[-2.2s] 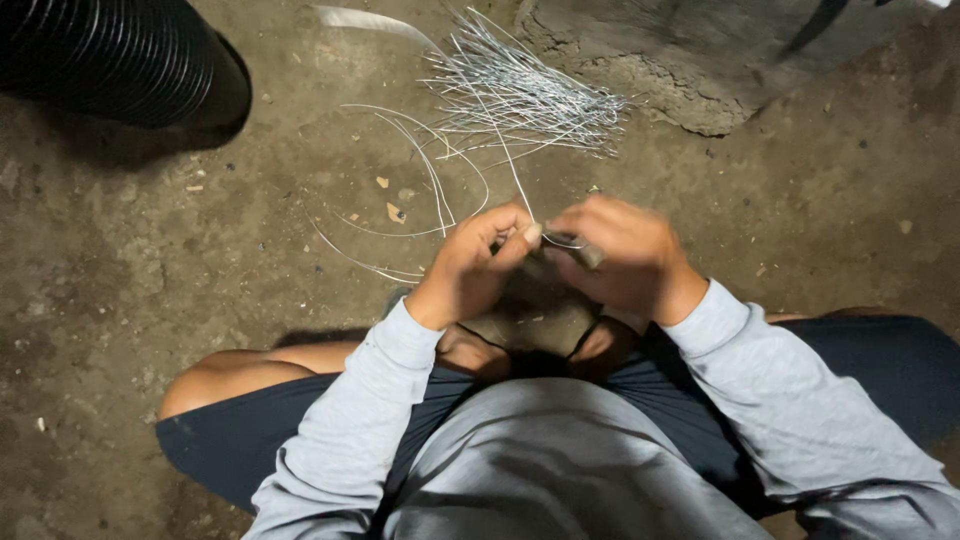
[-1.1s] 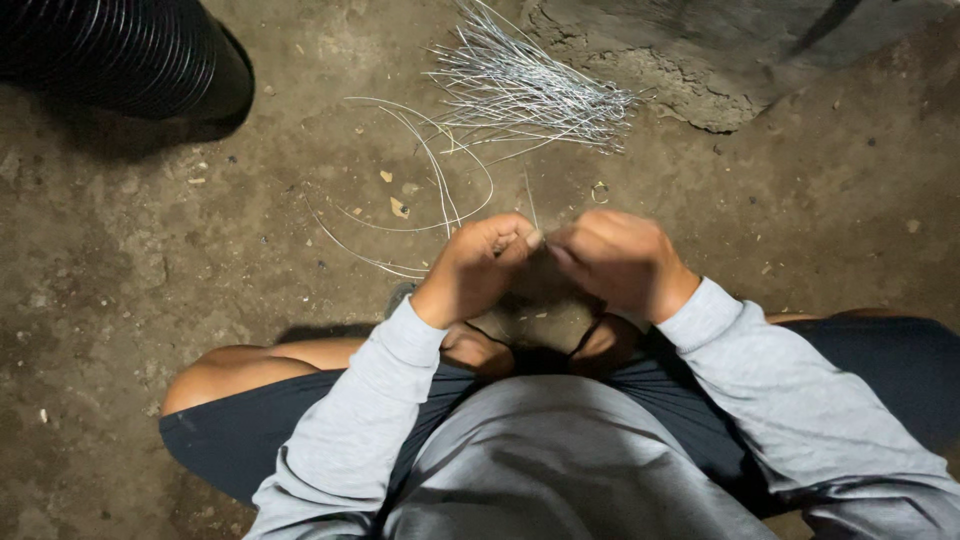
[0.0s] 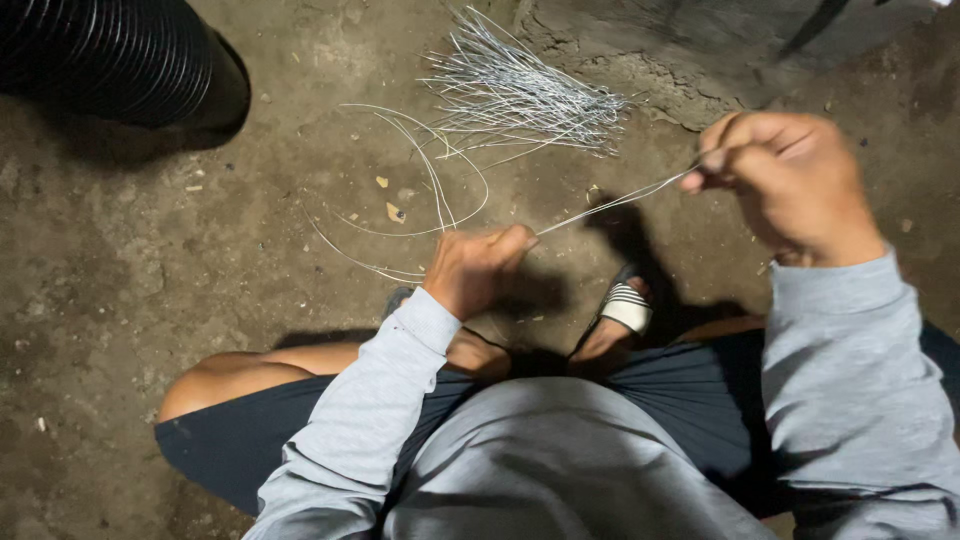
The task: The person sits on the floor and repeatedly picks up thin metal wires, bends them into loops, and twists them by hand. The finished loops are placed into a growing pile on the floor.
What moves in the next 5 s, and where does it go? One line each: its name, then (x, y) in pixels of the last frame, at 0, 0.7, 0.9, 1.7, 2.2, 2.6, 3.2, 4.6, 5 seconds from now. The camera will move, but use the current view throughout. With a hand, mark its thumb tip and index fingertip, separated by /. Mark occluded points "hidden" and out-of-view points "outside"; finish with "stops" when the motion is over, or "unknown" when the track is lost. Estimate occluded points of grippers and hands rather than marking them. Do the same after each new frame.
thin metal wire: (615, 202) (638, 119) (641, 103) hidden hidden hidden hidden hidden hidden
thin metal wire: (480, 208) (480, 208) (480, 208) (462, 202) (482, 133) (624, 264) (498, 385) (470, 244) (402, 321)
left hand: (519, 250)/(515, 247) (412, 178)/(390, 162) (450, 242)/(444, 222) (431, 227)/(433, 219) (421, 177)/(430, 147) (470, 233)/(477, 198) (375, 186)/(381, 166) (492, 222)/(496, 208) (429, 182)/(446, 173)
right hand: (732, 155)/(724, 165) (711, 98)/(712, 109) (715, 87)/(711, 95) (559, 234)/(553, 210) (576, 171)/(564, 179) (609, 147)/(597, 131) (546, 213)/(532, 193) (515, 227)/(507, 197) (480, 283)/(479, 252)

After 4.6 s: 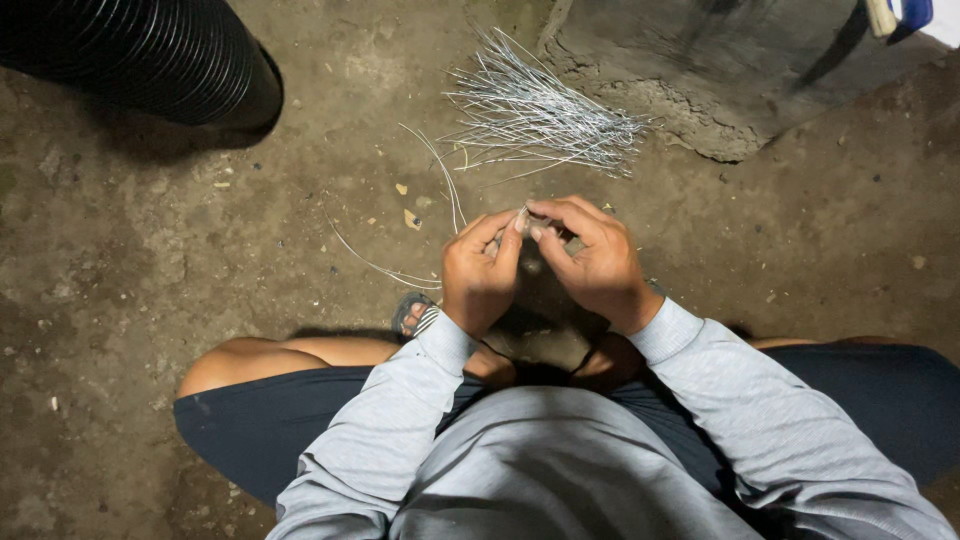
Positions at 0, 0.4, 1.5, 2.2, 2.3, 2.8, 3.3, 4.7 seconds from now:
thin metal wire: (528, 225) (494, 269) (489, 241) (522, 202) (529, 207) (541, 232) (539, 232) (553, 238)
left hand: (516, 226)/(521, 214) (458, 185)/(474, 177) (246, 183)/(271, 179) (527, 236)/(512, 219) (544, 240)/(534, 218) (539, 238)/(539, 234) (541, 237)/(541, 236) (548, 256)/(540, 263)
right hand: (539, 232)/(533, 203) (498, 285)/(500, 255) (588, 246)/(592, 238) (577, 224)/(575, 227) (573, 229)/(570, 232) (559, 248)/(553, 255) (560, 246)/(556, 254) (574, 257)/(566, 260)

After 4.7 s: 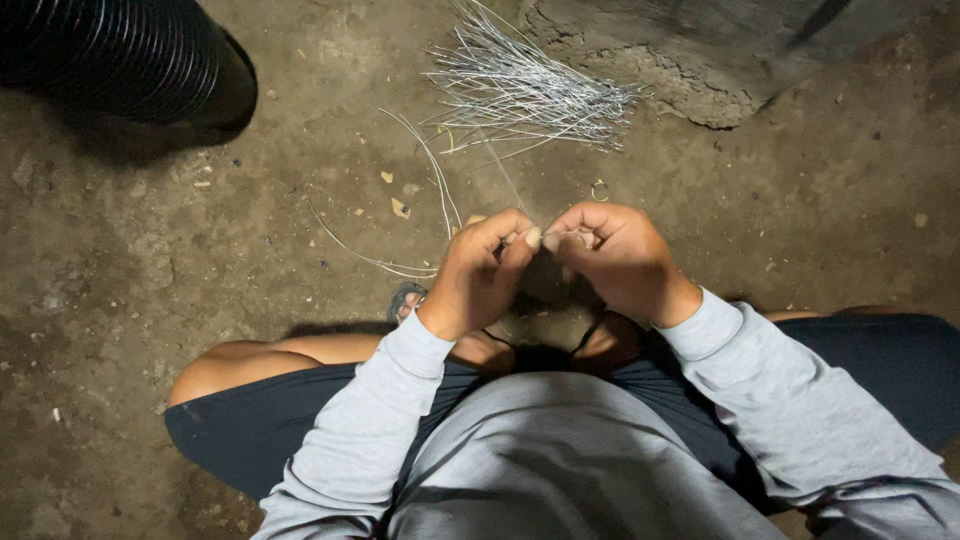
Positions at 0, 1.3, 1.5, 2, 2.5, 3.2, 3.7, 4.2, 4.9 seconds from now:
thin metal wire: (534, 225) (534, 241) (535, 242) (535, 227) (555, 232) (607, 191) (631, 59) hidden hidden
left hand: (531, 243)/(524, 251) (518, 242)/(537, 263) (506, 248)/(529, 268) (526, 238)/(527, 205) (539, 243)/(539, 240) (515, 236)/(512, 230) (463, 268)/(461, 249) (455, 271)/(448, 260) (448, 259)/(448, 257)
right hand: (558, 243)/(550, 246) (553, 272)/(551, 265) (549, 270)/(554, 266) (557, 238)/(564, 231) (590, 242)/(599, 232) (720, 158)/(713, 161) (717, 88)/(734, 64) (616, 157)/(622, 128) (579, 215)/(578, 184)

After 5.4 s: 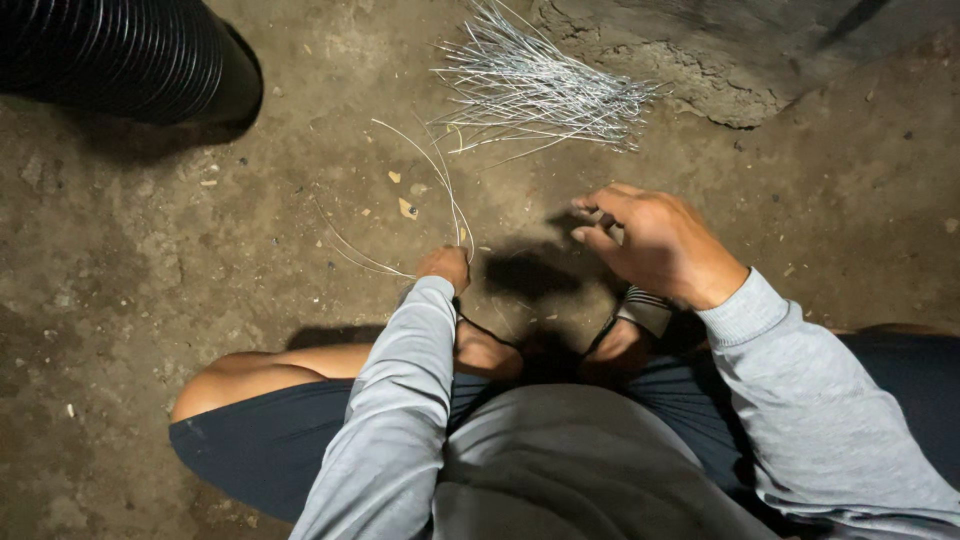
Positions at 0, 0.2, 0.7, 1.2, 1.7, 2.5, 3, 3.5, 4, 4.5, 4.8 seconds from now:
thin metal wire: (458, 255) (461, 249) (403, 232) (494, 336) (516, 332) (291, 531) outside (367, 387) (428, 299) (393, 359) (342, 401)
left hand: (459, 271)/(461, 262) (469, 238)/(465, 234) (440, 166)/(435, 186) (510, 266)/(536, 236) (375, 209)/(319, 178) (322, 197)/(332, 182) (400, 190)/(410, 172) (471, 211)/(475, 192) (500, 230)/(505, 215) (458, 201)/(467, 186) (408, 190)/(422, 179)
right hand: (582, 240)/(578, 207) (581, 244)/(577, 209) (563, 220)/(557, 191) (576, 190)/(588, 146) (575, 192)/(569, 161) (542, 252)/(519, 230) (527, 335)/(505, 333) (518, 234)/(509, 195) (519, 234)/(512, 201) (508, 248)/(504, 197) (476, 291)/(476, 275)

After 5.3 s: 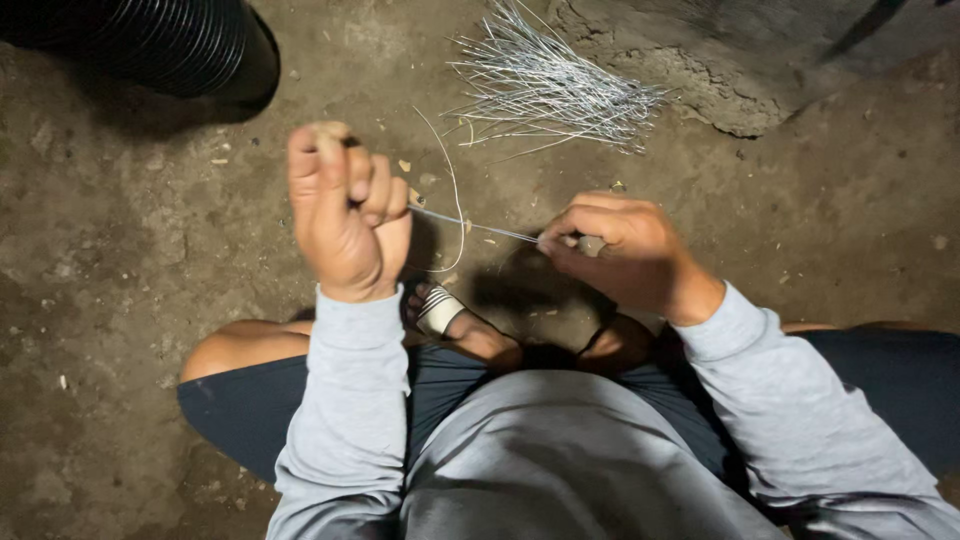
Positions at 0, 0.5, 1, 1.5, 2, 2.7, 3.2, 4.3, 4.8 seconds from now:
thin metal wire: (480, 226) (489, 233) (493, 230) (551, 167) (530, 190) (558, 211) (553, 214) (559, 209) (569, 214)
left hand: (329, 151)/(337, 142) (210, 191)/(234, 189) (222, 188)/(234, 183) (485, 178)/(460, 166) (543, 218)/(557, 202) (563, 225)/(556, 211) (549, 215)/(552, 207) (553, 216)/(544, 227) (559, 214)/(554, 217)
right hand: (551, 253)/(550, 242) (602, 231)/(599, 232) (600, 240)/(601, 236) (603, 190)/(601, 191) (583, 209)/(582, 211) (574, 216)/(570, 217) (566, 221)/(562, 224) (581, 221)/(579, 218) (598, 216)/(583, 222)

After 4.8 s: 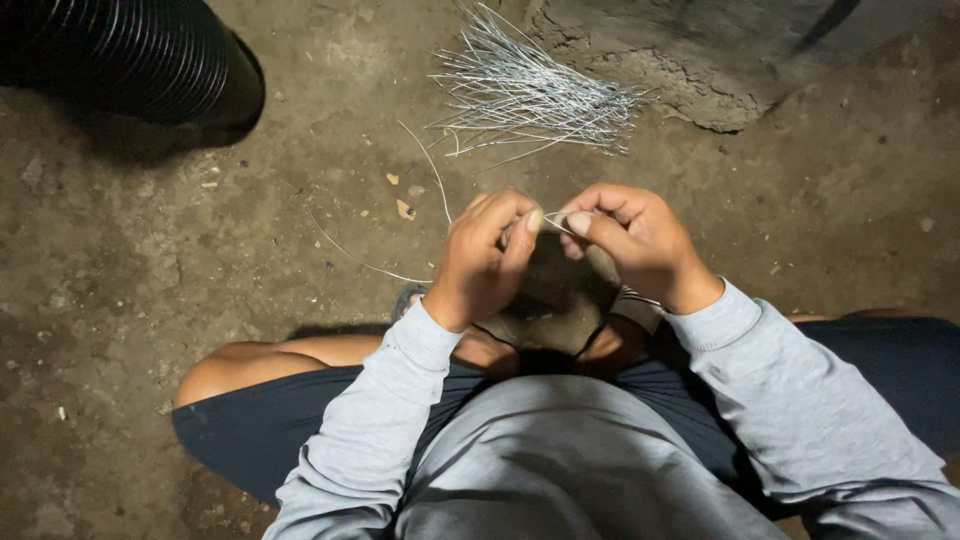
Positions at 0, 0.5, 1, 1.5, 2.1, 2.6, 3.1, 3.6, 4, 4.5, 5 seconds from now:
thin metal wire: (547, 218) (549, 226) (543, 224) (548, 230) (528, 216) (548, 214) (576, 222) (637, 189) (613, 152) hidden hidden
thin metal wire: (427, 282) (427, 282) (427, 282) (427, 282) (427, 282) (427, 282) (427, 282) (427, 282) (427, 282) (460, 264) (464, 260)
left hand: (536, 219)/(532, 222) (540, 233)/(534, 238) (540, 236)/(534, 239) (540, 237)/(534, 239) (535, 230)/(538, 238) (535, 227)/(537, 206) (561, 239)/(560, 244) (544, 255)/(544, 255) (443, 186)/(443, 183) (462, 295)/(453, 280) (457, 286)/(447, 277)
right hand: (577, 218)/(563, 225) (562, 233)/(555, 238) (572, 251)/(570, 227) (564, 235)/(557, 245) (561, 239)/(562, 223) (571, 211)/(577, 219) (613, 199)/(610, 211) (761, 100)/(755, 107) (689, 115)/(686, 122) (692, 114)/(715, 102) (590, 186)/(585, 166)

